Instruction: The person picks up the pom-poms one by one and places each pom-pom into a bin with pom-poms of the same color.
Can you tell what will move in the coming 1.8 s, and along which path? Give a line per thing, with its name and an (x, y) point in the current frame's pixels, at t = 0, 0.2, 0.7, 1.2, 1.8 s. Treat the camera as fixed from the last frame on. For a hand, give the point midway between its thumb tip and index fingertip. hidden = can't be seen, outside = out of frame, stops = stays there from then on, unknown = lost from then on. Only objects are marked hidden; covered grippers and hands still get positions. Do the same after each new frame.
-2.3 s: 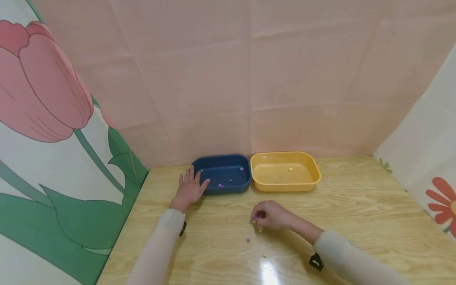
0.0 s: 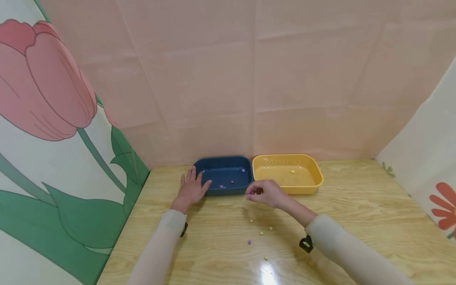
purple pom-pom: (249, 196) (249, 193) (247, 185) (246, 177) (245, 172)
right hand: (255, 198) (256, 195) (254, 185) (253, 178) (252, 173)

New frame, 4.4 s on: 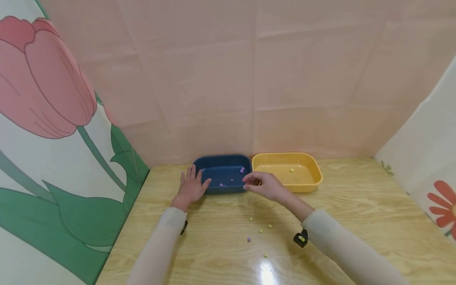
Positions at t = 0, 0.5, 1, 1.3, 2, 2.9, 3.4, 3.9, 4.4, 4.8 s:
purple pom-pom: (249, 239) (249, 239) (249, 239) (249, 239) (249, 239) (249, 239) (249, 239) (249, 240) (249, 235) (248, 230)
right hand: (252, 186) (253, 198) (254, 209) (255, 215) (256, 230) (260, 242) (257, 243) (256, 243) (256, 238) (256, 232)

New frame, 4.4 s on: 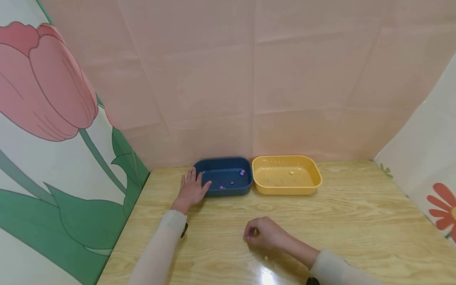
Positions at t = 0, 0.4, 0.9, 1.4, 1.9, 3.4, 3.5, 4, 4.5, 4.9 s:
purple pom-pom: (249, 237) (248, 232) (247, 221) (246, 211) (245, 200) (243, 177) (243, 176) (243, 173) stops
right hand: (256, 241) (256, 234) (255, 222) (253, 213) (252, 200) (250, 177) (251, 176) (250, 173) (254, 170) (260, 168)

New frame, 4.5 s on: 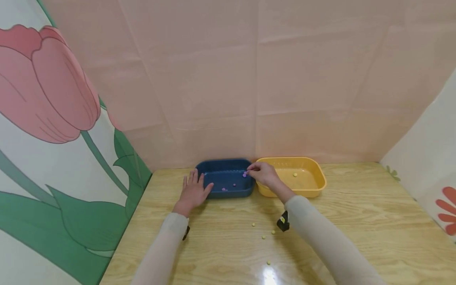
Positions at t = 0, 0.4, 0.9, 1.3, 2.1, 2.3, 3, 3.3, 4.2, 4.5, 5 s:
right hand: (257, 172) (262, 170) (270, 169) (276, 169) (296, 174) (302, 175) (318, 175) stops

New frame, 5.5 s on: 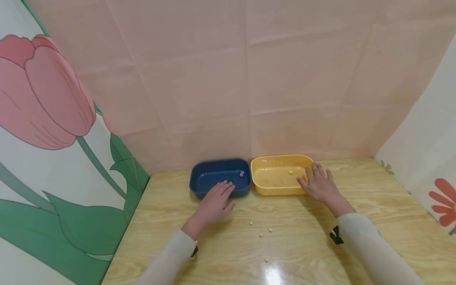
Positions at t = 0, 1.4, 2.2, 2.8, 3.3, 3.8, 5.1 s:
yellow pom-pom: (251, 223) (251, 223) (251, 223) (251, 220) (257, 212) (261, 205) (266, 183)
left hand: (243, 194) (262, 226) (261, 226) (261, 223) (266, 214) (270, 206) (276, 184)

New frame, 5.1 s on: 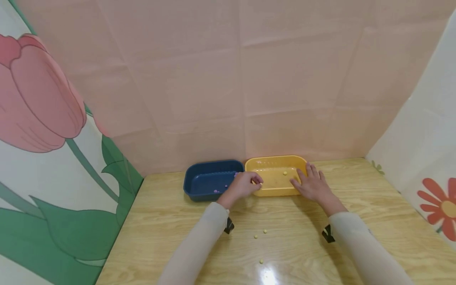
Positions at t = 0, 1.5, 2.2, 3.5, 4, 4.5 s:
yellow pom-pom: (261, 184) hidden hidden (267, 172) stops
left hand: (271, 185) (274, 169) (271, 175) (263, 219) (267, 233) (266, 238)

